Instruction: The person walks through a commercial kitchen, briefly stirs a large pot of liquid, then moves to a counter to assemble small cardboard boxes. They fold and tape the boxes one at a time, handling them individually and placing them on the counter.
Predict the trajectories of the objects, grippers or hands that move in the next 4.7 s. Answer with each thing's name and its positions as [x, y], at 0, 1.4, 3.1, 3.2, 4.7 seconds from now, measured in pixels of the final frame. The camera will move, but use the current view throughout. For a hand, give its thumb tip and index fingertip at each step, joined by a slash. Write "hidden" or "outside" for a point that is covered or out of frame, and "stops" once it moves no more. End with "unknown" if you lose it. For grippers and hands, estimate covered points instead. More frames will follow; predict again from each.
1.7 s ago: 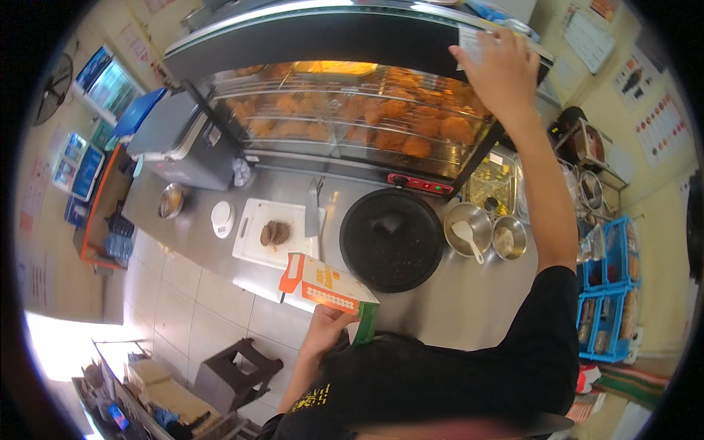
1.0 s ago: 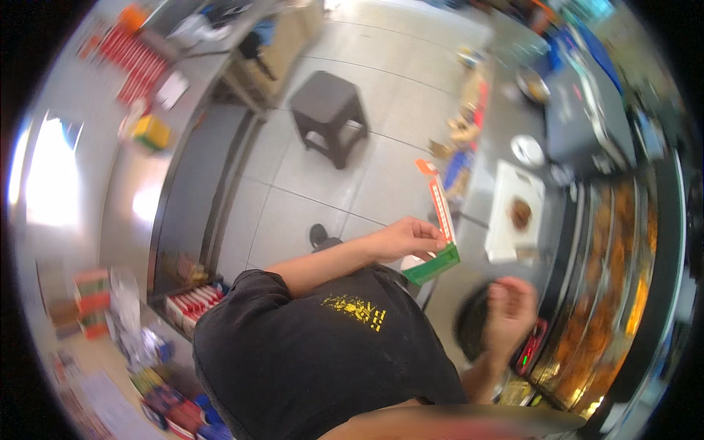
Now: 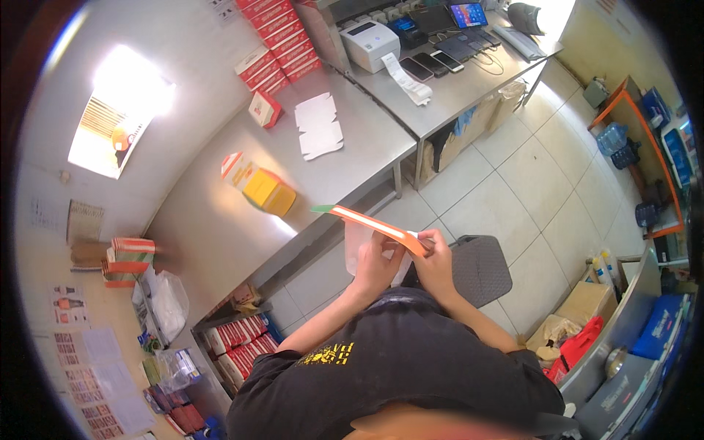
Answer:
orange, green and yellow cardboard food box: [374, 234] [428, 97] [450, 61] [451, 62] [463, 63]
left hand: [405, 245]/[397, 234] [423, 93]/[419, 99] [438, 67]/[431, 69] [438, 68]/[431, 69] [448, 71]/[442, 72]
right hand: [410, 241]/[415, 239] [445, 41]/[438, 30] [445, 61]/[443, 64] [445, 61]/[443, 65] [458, 57]/[454, 57]

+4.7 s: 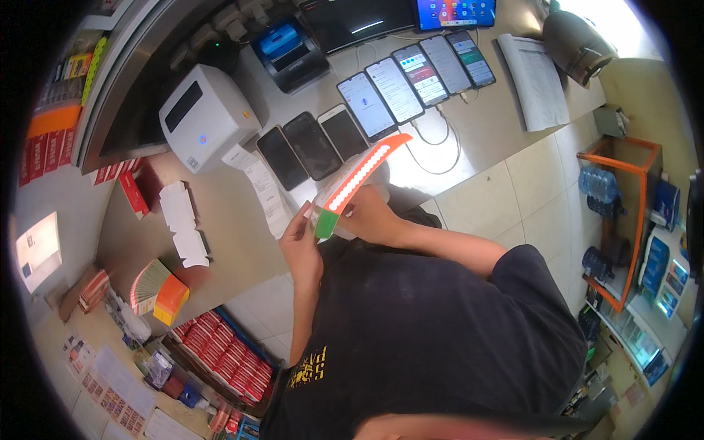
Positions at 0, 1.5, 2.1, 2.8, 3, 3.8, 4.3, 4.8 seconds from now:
orange, green and yellow cardboard food box: [350, 192] [354, 211] [311, 219] [271, 253] [247, 284] [179, 304] [171, 296] [165, 291]
left hand: [311, 216]/[307, 203] [330, 220]/[320, 212] [296, 215]/[286, 203] [264, 248]/[249, 239] [232, 267]/[224, 262] [172, 308]/[174, 302] [165, 307]/[166, 299] [159, 300]/[159, 293]
right hand: [327, 214]/[323, 204] [331, 220]/[332, 214] [323, 199]/[314, 183] [278, 224]/[263, 217] [244, 261]/[226, 265] [174, 296]/[175, 291] [168, 295]/[171, 288] [159, 290]/[164, 287]

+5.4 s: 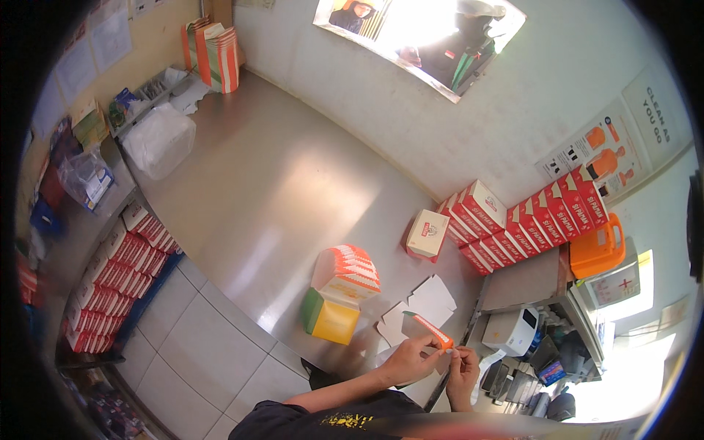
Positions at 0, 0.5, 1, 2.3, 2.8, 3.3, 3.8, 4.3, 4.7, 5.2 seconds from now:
orange, green and yellow cardboard food box: [419, 343] [417, 348] [415, 340] [402, 321] [403, 323] [403, 326] [404, 327] [401, 328] stops
left hand: [441, 353]/[443, 344] [437, 353]/[437, 347] [434, 349]/[432, 344] [422, 327]/[421, 321] [423, 332]/[421, 328] [425, 334]/[422, 329] [421, 336]/[418, 332] [421, 338]/[422, 336] stops
right hand: [455, 352]/[452, 354] [449, 355]/[446, 357] [443, 351]/[440, 354] [427, 331]/[429, 335] [425, 338]/[429, 343] [426, 342]/[430, 347] [423, 342]/[427, 345] [426, 339]/[424, 343] [426, 342]/[423, 344] [419, 348]/[423, 351]

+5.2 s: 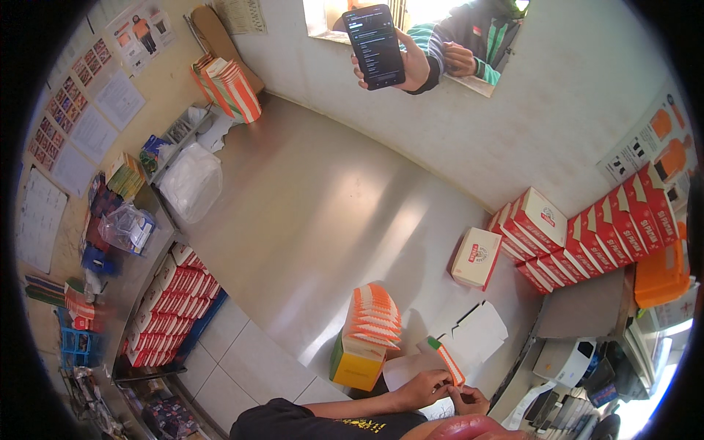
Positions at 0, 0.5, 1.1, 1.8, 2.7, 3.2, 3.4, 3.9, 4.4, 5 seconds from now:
orange, green and yellow cardboard food box: [433, 371] [434, 374] [435, 376] [449, 385] [460, 391] [492, 422] outside outside outside outside
left hand: [451, 387]/[454, 380] [452, 384]/[454, 380] [455, 385]/[459, 377] [446, 365]/[445, 354] [454, 384]/[458, 375] [475, 415]/[484, 408] outside outside outside outside
right hand: [453, 388]/[457, 390] [455, 388]/[460, 390] [458, 388]/[461, 392] [481, 383]/[485, 387] [467, 382]/[470, 380] [479, 426]/[483, 420] outside outside outside outside

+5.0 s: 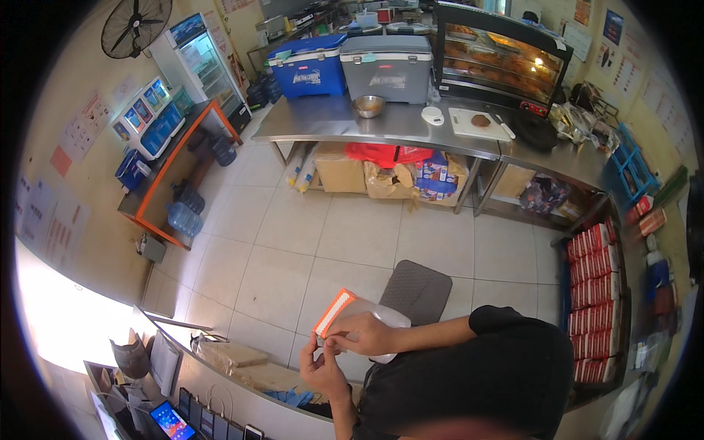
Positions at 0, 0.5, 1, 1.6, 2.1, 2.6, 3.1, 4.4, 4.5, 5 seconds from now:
orange, green and yellow cardboard food box: [354, 319] [373, 339] [364, 345] [352, 370] [353, 375] [355, 379] [353, 372] outside outside outside
left hand: [329, 340]/[315, 333] [345, 350]/[334, 351] [347, 357]/[335, 359] [337, 372]/[304, 360] [332, 364]/[331, 363] [318, 368]/[327, 366] [340, 362]/[345, 363] outside outside outside
right hand: [334, 341]/[330, 336] [351, 350]/[343, 342] [352, 354]/[345, 350] [354, 335]/[336, 332] [336, 351]/[338, 349] [334, 354]/[332, 355] [334, 340]/[334, 343] [312, 422]/[312, 419] outside outside

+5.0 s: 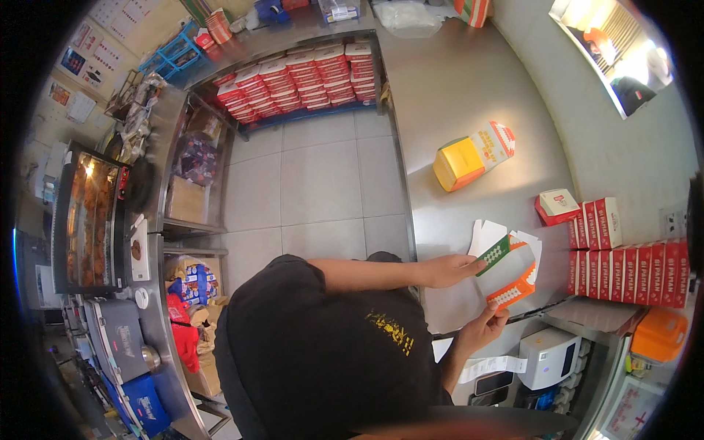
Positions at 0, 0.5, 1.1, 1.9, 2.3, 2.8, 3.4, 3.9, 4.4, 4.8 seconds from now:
orange, green and yellow cardboard food box: [489, 284] [503, 291] [494, 270] [454, 286] [483, 220] [471, 157] [476, 162] [469, 160] stops
flat cardboard box blank with white inside: [500, 240] [500, 240] [500, 240] [500, 240] [500, 240] [500, 240] [500, 240] [500, 240] [520, 266] [497, 307]
left hand: [484, 265]/[482, 272] [432, 115]/[434, 102] [498, 270]/[503, 265] [457, 285]/[479, 273] [477, 216]/[481, 189] [463, 147]/[457, 132] [469, 151]/[475, 145] [495, 241]/[503, 229] [497, 265]/[493, 258] [482, 300]/[477, 282]
right hand: [494, 303]/[491, 304] [509, 304]/[514, 298] [483, 303]/[515, 302] [460, 285]/[464, 283] [484, 229]/[494, 227] [473, 160]/[494, 165] [464, 190]/[475, 194] [417, 358]/[409, 357] [431, 345]/[427, 343] [480, 316]/[484, 320]

